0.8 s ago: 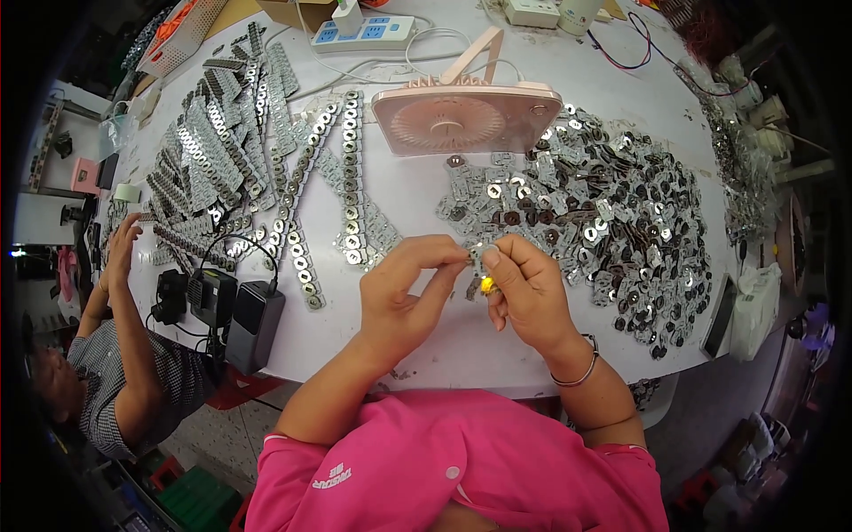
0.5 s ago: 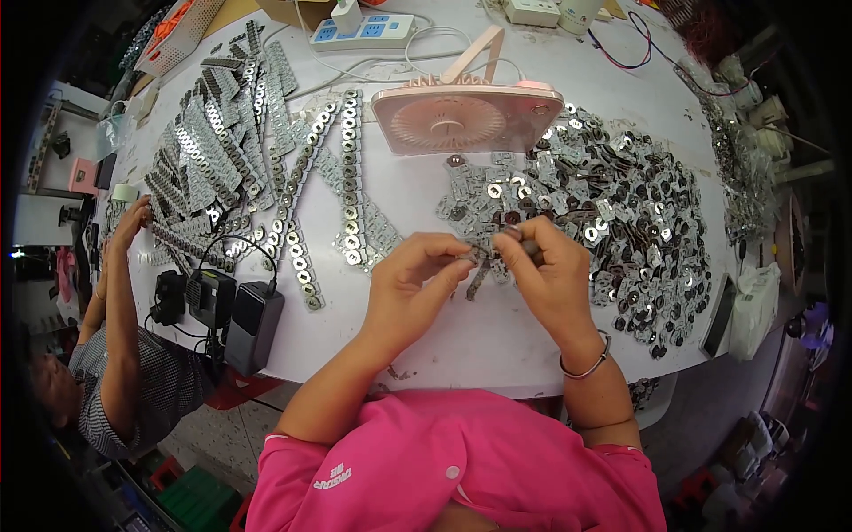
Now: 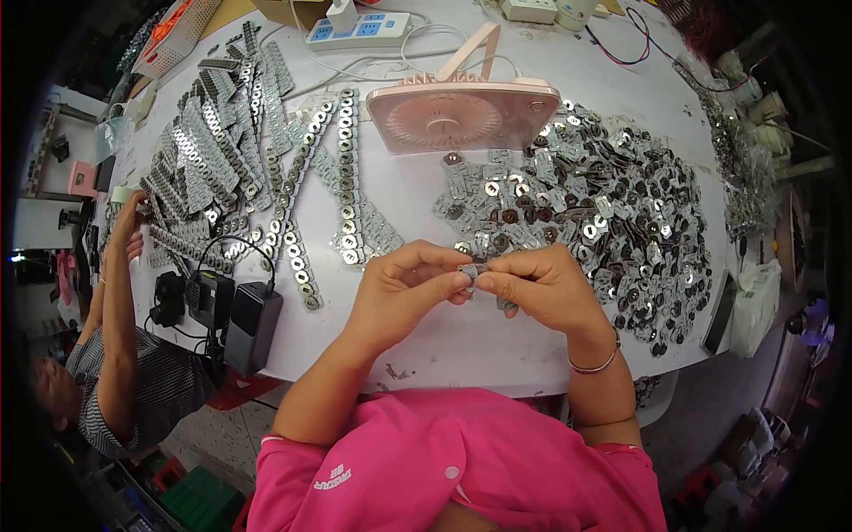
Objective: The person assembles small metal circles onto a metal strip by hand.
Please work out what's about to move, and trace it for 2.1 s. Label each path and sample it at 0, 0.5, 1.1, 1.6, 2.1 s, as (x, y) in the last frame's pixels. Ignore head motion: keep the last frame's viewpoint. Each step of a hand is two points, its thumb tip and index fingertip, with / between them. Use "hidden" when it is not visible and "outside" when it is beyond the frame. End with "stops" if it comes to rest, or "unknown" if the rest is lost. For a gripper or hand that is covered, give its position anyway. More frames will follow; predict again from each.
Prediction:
long metal strip with round discs: (349, 177) (349, 177) (349, 177) (347, 170) (348, 245)
short gray strip piece: (471, 274) (473, 273) (487, 246) hidden hidden
left hand: (461, 279)/(465, 263) (451, 278)/(464, 259) (470, 268)/(467, 245) (371, 163)/(349, 130) (339, 257)/(336, 189)
right hand: (485, 280)/(481, 291) (480, 264)/(475, 282) (498, 240)/(490, 257) (528, 223)/(537, 231) (508, 243)/(512, 242)

